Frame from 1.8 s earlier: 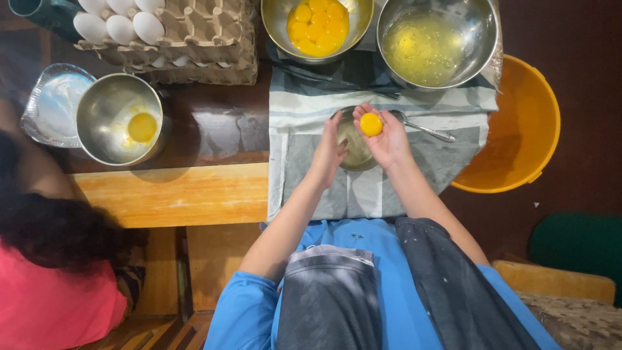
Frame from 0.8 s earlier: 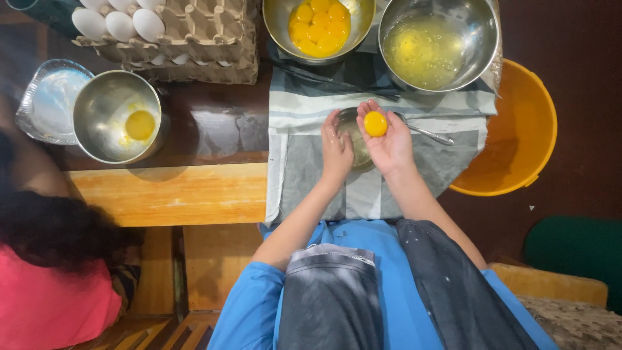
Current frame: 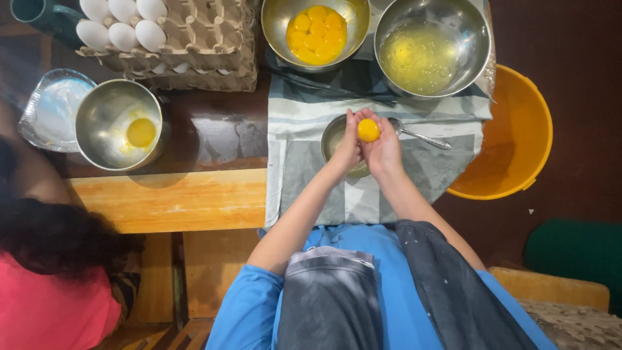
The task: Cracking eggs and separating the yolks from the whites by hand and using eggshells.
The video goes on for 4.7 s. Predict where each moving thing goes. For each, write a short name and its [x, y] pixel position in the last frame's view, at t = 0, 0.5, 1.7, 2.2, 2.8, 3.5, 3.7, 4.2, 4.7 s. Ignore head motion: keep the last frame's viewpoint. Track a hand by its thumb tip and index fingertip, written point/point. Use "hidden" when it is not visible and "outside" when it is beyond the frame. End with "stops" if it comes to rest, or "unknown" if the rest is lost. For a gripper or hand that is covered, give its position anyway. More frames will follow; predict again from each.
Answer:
raw egg yolk: [368, 129] [363, 135] [333, 143] [335, 143] [328, 60] hidden hidden hidden hidden
left hand: [357, 115]/[357, 108] [346, 123]/[358, 122] [328, 127]/[347, 118] [331, 126]/[350, 119] [326, 33]/[336, 29] [313, 20]/[314, 11] [328, 9]/outside [357, 153]/[365, 130] [325, 181]/[337, 154]
right hand: [383, 118]/[365, 111] [385, 116]/[364, 110] [352, 183]/[358, 142] [395, 168]/[390, 164] [378, 153]/[385, 128] [382, 153]/[388, 131] [382, 153]/[387, 131] stops

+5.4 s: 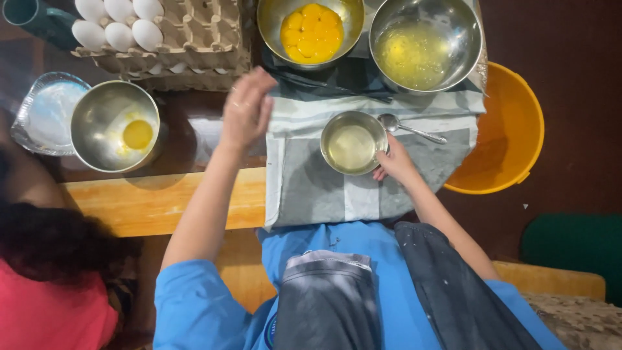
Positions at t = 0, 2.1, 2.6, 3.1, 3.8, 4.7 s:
white egg: [148, 34] [148, 34] [150, 39] [135, 23] [319, 129] [343, 137]
metal spoon: [411, 129] [411, 129] [411, 129] [411, 129] [411, 129] [381, 137]
left hand: [269, 97]/[275, 80] [168, 46]/[135, 28] [164, 45]/[136, 27] [139, 24]/[127, 18] [312, 129]/[314, 115] [344, 139]/[342, 125]

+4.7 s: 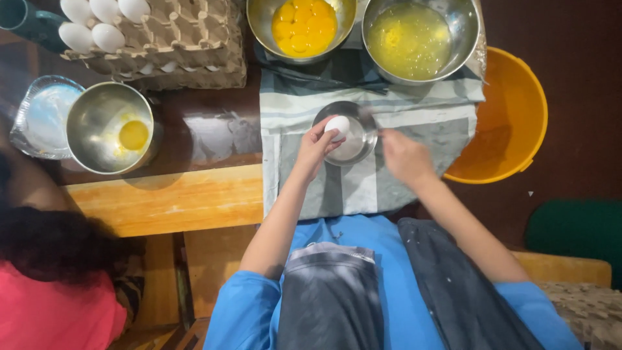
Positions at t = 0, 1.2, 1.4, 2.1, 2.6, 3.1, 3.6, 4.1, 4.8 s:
metal spoon: [377, 126] [399, 117] [400, 124] [398, 132] stops
right hand: [386, 142]/[383, 136] [406, 129]/[403, 121] [405, 130]/[405, 120] [343, 141]/[332, 133] [344, 136]/[338, 126] [343, 134]/[335, 127] [345, 129]/[342, 118] [349, 137]/[351, 133] [344, 137]/[355, 133]

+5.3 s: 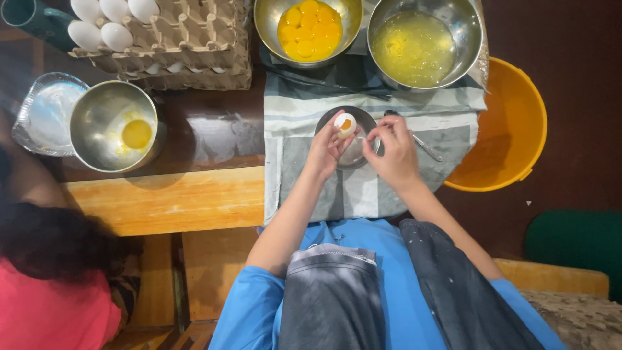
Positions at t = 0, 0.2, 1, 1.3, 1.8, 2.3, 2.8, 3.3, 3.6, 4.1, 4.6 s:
white egg: [345, 124] [345, 125] [346, 122] [347, 126] [343, 134] [346, 137] [349, 136] [347, 128] stops
small eggshell fragment: hidden [388, 131] [502, 127] hidden hidden hidden hidden hidden hidden hidden hidden
larger eggshell fragment: hidden hidden hidden hidden hidden hidden [356, 103] [460, 113] [505, 114] hidden hidden
left hand: [340, 128]/[343, 111] [340, 127]/[342, 111] [341, 128]/[345, 110] [342, 130]/[344, 114] [341, 139]/[344, 123] [346, 137]/[349, 121] [342, 136]/[347, 121] [342, 132]/[345, 114] [341, 132]/[344, 114] [345, 138]/[345, 118] [347, 140]/[345, 120]
right hand: [366, 139]/[372, 140] [380, 126]/[385, 129] [515, 135]/[516, 129] [450, 129]/[446, 121] [351, 139]/[345, 128] [355, 137]/[348, 132] [359, 110]/[357, 108] [462, 111]/[461, 98] [504, 119]/[507, 104] [349, 130]/[355, 122] [354, 130]/[358, 129]

